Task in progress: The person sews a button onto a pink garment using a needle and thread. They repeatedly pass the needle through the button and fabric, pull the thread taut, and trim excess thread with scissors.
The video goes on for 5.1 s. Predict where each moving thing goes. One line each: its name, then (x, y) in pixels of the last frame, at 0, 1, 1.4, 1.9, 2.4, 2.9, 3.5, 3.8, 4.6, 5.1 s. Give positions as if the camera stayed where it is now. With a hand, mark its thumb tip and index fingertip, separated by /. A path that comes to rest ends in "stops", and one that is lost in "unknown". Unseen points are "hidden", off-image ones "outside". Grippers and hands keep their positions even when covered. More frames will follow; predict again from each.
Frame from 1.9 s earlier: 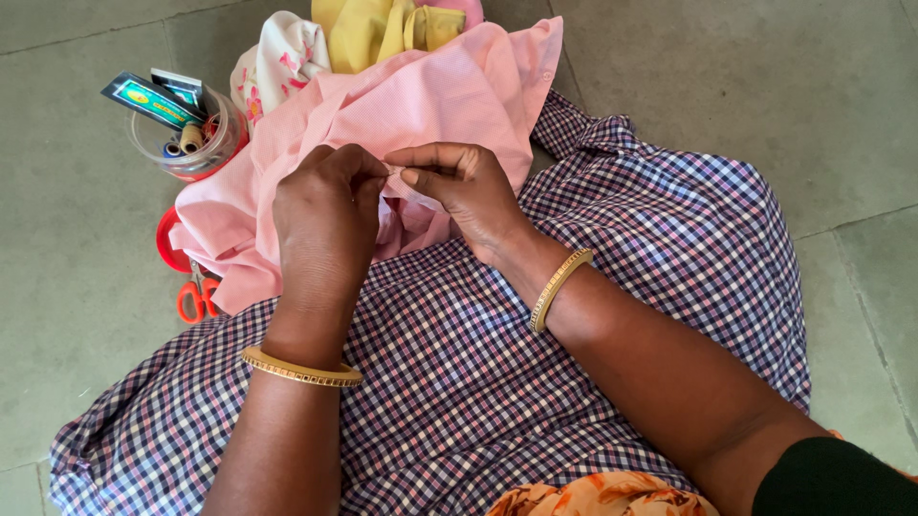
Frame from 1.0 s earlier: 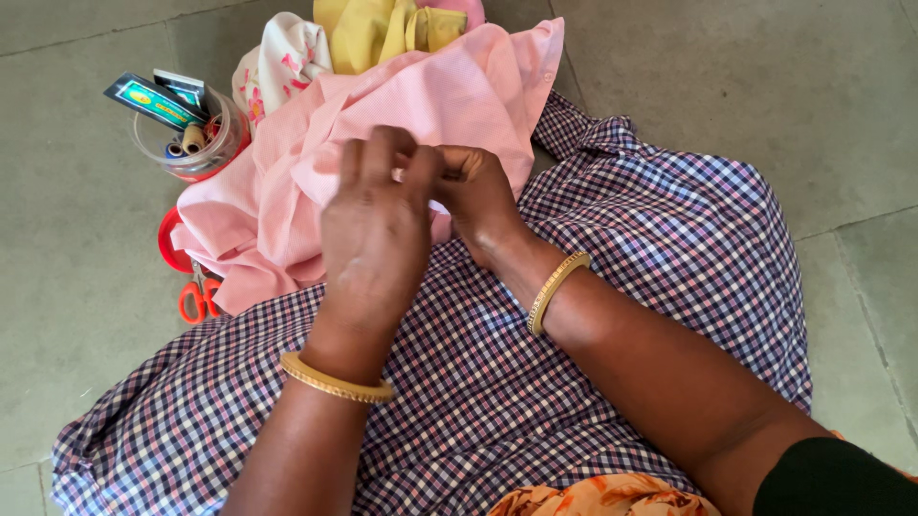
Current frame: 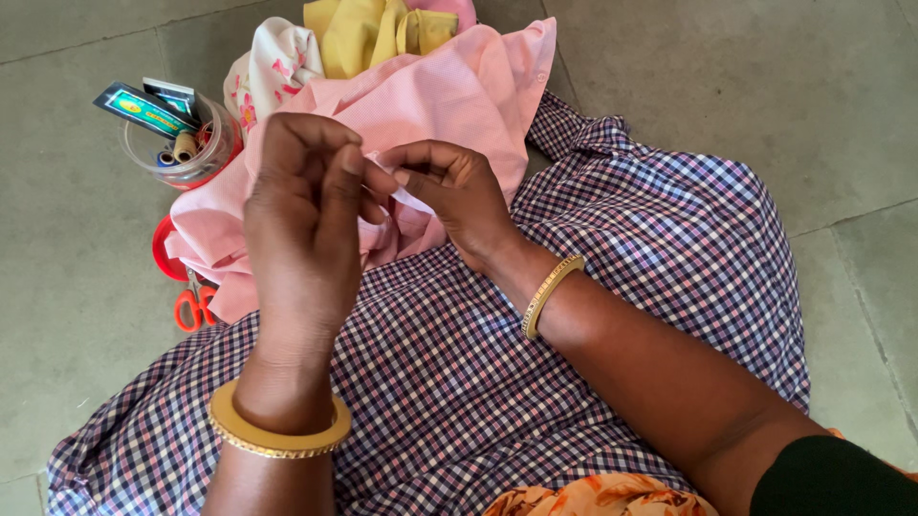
light pink shirt: (394, 126) (383, 130) (379, 130) (388, 127) (391, 132) (381, 139) (379, 131) (376, 134) (379, 135) (364, 135)
left hand: (356, 151)/(358, 150) (363, 175)/(357, 168) (366, 177)/(359, 173) (368, 164)/(356, 144) (229, 140)/(225, 138) (262, 156)/(243, 97) (369, 190)/(357, 178) (373, 186)/(361, 182) (351, 170)/(350, 168) (336, 170)/(343, 175)
right hand: (400, 177)/(388, 162) (403, 169)/(394, 155) (397, 173)/(388, 160) (394, 176)/(386, 164) (396, 179)/(388, 167) (396, 180)/(389, 169) (393, 176)/(385, 163) (391, 180)/(381, 168) (372, 195)/(362, 183) (365, 193)/(359, 184)

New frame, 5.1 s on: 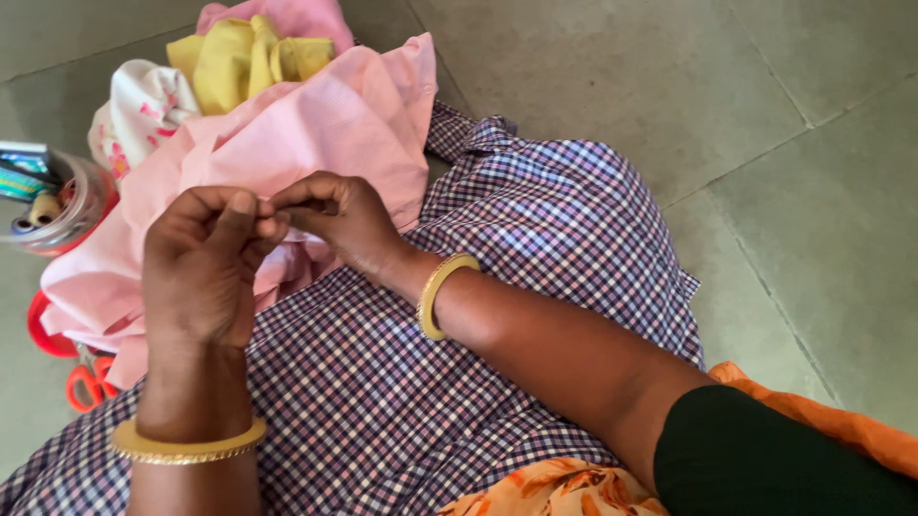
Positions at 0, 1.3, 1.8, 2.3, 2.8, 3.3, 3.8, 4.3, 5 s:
light pink shirt: (273, 158) (424, 151) (413, 158) (345, 160) (243, 199) (283, 140) stops
orange-handled scissors: (89, 373) (165, 310) (150, 303) (76, 367) outside (150, 293) (190, 251) (245, 228) (254, 201)
needle with thread: hidden hidden hidden hidden hidden hidden (109, 206) (170, 160) (177, 150)
left hand: (240, 197)/(249, 201) (460, 232)/(469, 227) (477, 235)/(486, 228) (419, 232)/(423, 225) (295, 244)/(294, 237) (119, 251)/(126, 247) (22, 201)/(37, 210) (74, 158)/(89, 158) (128, 151)/(148, 150)
right hand: (282, 217)/(275, 208) (226, 295)/(203, 305) (218, 302)/(225, 299) (136, 346)/(129, 335) outside (204, 275)/(209, 279) (215, 221)/(214, 287) (266, 201)/(247, 271) (273, 184)/(236, 232)

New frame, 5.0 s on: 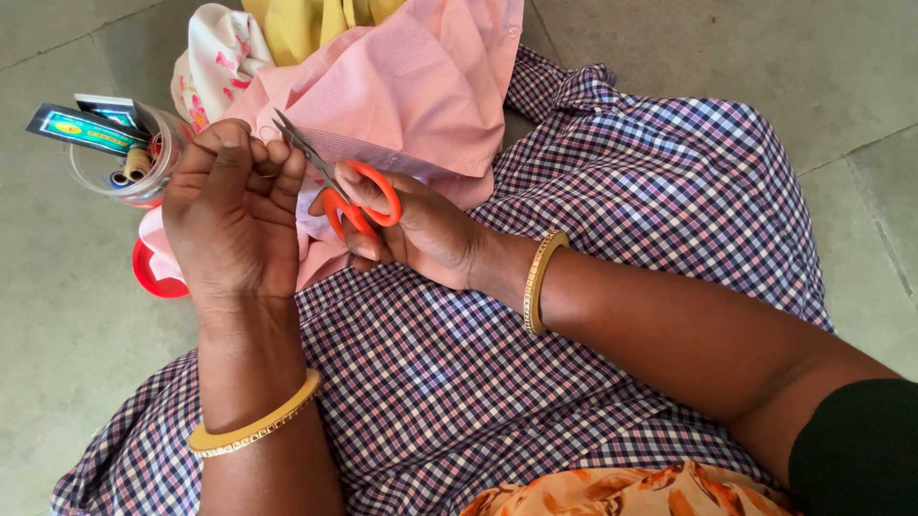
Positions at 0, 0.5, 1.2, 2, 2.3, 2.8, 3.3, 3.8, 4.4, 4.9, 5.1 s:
orange-handled scissors: (339, 183) (342, 174) (381, 264) (428, 384) stops
needle with thread: (264, 132) (262, 135) (299, 148) (344, 164) (354, 162) (336, 166) (373, 163) (353, 169) (345, 174) (319, 166) (320, 170)
left hand: (223, 133)/(239, 132) (231, 130)/(246, 132) (154, 113)/(168, 136) (330, 150)/(325, 157) (340, 158)/(338, 157) (312, 151)/(308, 158) (367, 175)/(363, 174) (341, 172)/(340, 175) (336, 173)/(331, 173) (290, 156)/(284, 162) (296, 155)/(291, 162)
right hand: (351, 165)/(315, 210) (339, 171)/(321, 198) (376, 284)/(358, 261) (366, 166)/(340, 102) (357, 171)/(340, 141) (367, 158)/(354, 160) (364, 153)/(349, 145) (354, 173)/(369, 168) (351, 181)/(369, 170) (359, 176)/(345, 162) (355, 177)/(342, 177)

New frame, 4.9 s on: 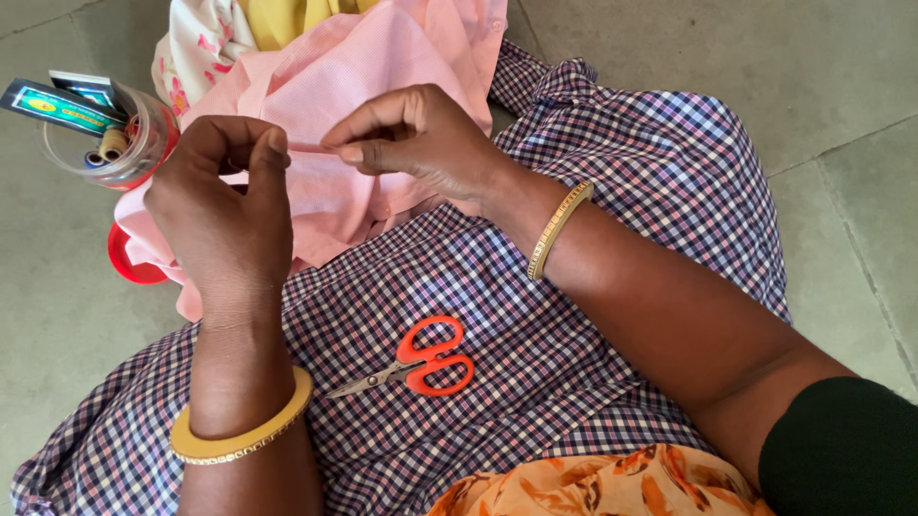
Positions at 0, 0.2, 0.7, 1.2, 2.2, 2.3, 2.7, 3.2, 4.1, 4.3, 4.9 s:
needle with thread: (304, 146) (305, 151) (339, 146) (343, 154) (343, 162) (336, 156) (322, 149) (300, 141) hidden hidden hidden
left hand: (274, 135)/(268, 141) (280, 134)/(275, 142) (335, 158)/(329, 159) (336, 160)/(328, 163) (332, 162)/(326, 163) (332, 162)/(325, 164) (298, 153)/(289, 153) (226, 135)/(234, 111) outside/(5, 157) (250, 208)/(253, 203) (278, 175)/(265, 172)
right hand: (345, 158)/(331, 144) (341, 158)/(328, 159) (341, 147)/(332, 135) (344, 157)/(360, 150) (341, 172)/(368, 155) (340, 167)/(367, 149) (343, 149)/(371, 133) (357, 151)/(374, 132) (372, 147)/(375, 132) (369, 155)/(372, 144) (362, 182)/(366, 196)

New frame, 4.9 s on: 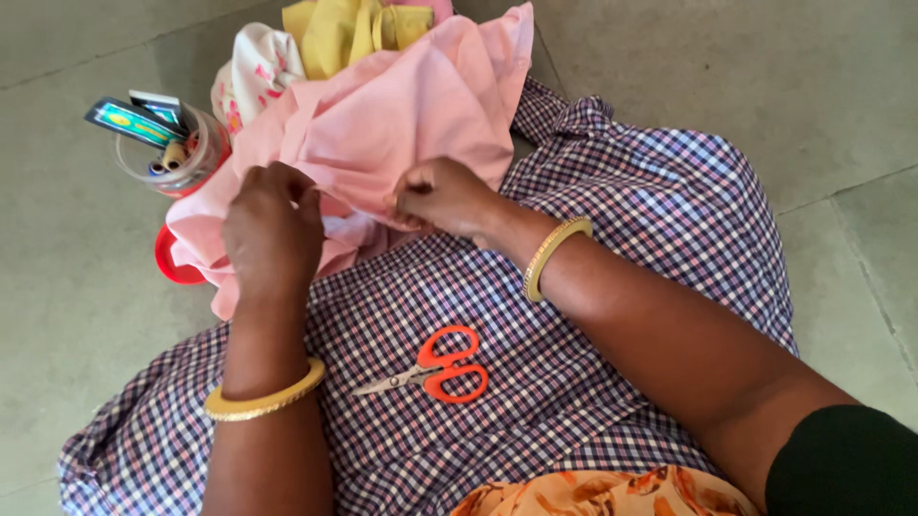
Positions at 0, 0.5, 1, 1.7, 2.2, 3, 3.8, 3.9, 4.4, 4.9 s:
light pink shirt: (366, 143) (363, 132) (369, 137) (371, 132) (366, 134) (373, 131) (395, 125) (399, 123) (431, 110) (423, 111)
needle with thread: hidden hidden hidden hidden (381, 178) (381, 173) hidden hidden hidden (362, 185)
left hand: (313, 191)/(302, 187) (290, 169)/(283, 163) (236, 169)/(236, 164) (335, 180)/(318, 154) (378, 185)/(366, 181) (372, 182)/(364, 177) (370, 172)/(366, 159) (360, 170)/(357, 161) (350, 188)/(348, 187) (325, 176)/(323, 176)
right hand: (390, 201)/(392, 214) (420, 140)/(393, 157) (424, 137)/(415, 140) (405, 146)/(398, 148) (400, 151)/(396, 151) (398, 156)/(389, 154) (384, 159)/(379, 149) (377, 161)/(372, 150) (359, 184)/(357, 176) (358, 185)/(358, 179)

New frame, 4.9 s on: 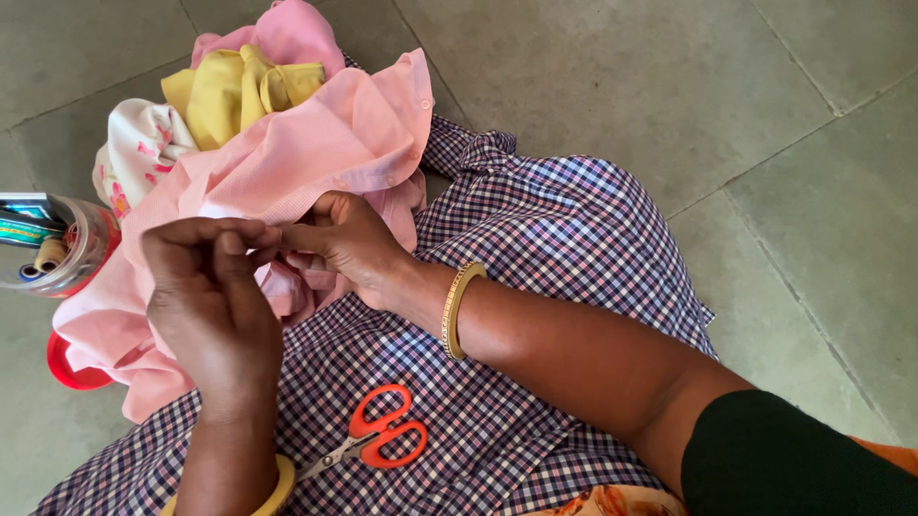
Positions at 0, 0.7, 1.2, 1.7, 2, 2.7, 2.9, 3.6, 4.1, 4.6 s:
needle with thread: (270, 238) (238, 229) (164, 245) (208, 237) (286, 239) (292, 240) (293, 241) (292, 249) (291, 254) (269, 254)
left hand: (226, 236)/(225, 236) (148, 262)/(143, 259) (71, 291)/(70, 286) (184, 251)/(183, 243) (288, 241)/(278, 235) (293, 246)/(275, 242) (294, 244)/(275, 247) (278, 235)/(251, 237) (326, 269)/(335, 268) (273, 239)/(277, 221)
right hand: (275, 233)/(276, 227) (292, 227)/(298, 221) (298, 227)/(303, 223) (300, 225)/(301, 216) (298, 226)/(300, 217) (296, 235)/(301, 229) (297, 237)/(299, 230) (288, 234)/(284, 235) (285, 217)/(289, 220) (292, 210)/(281, 212)

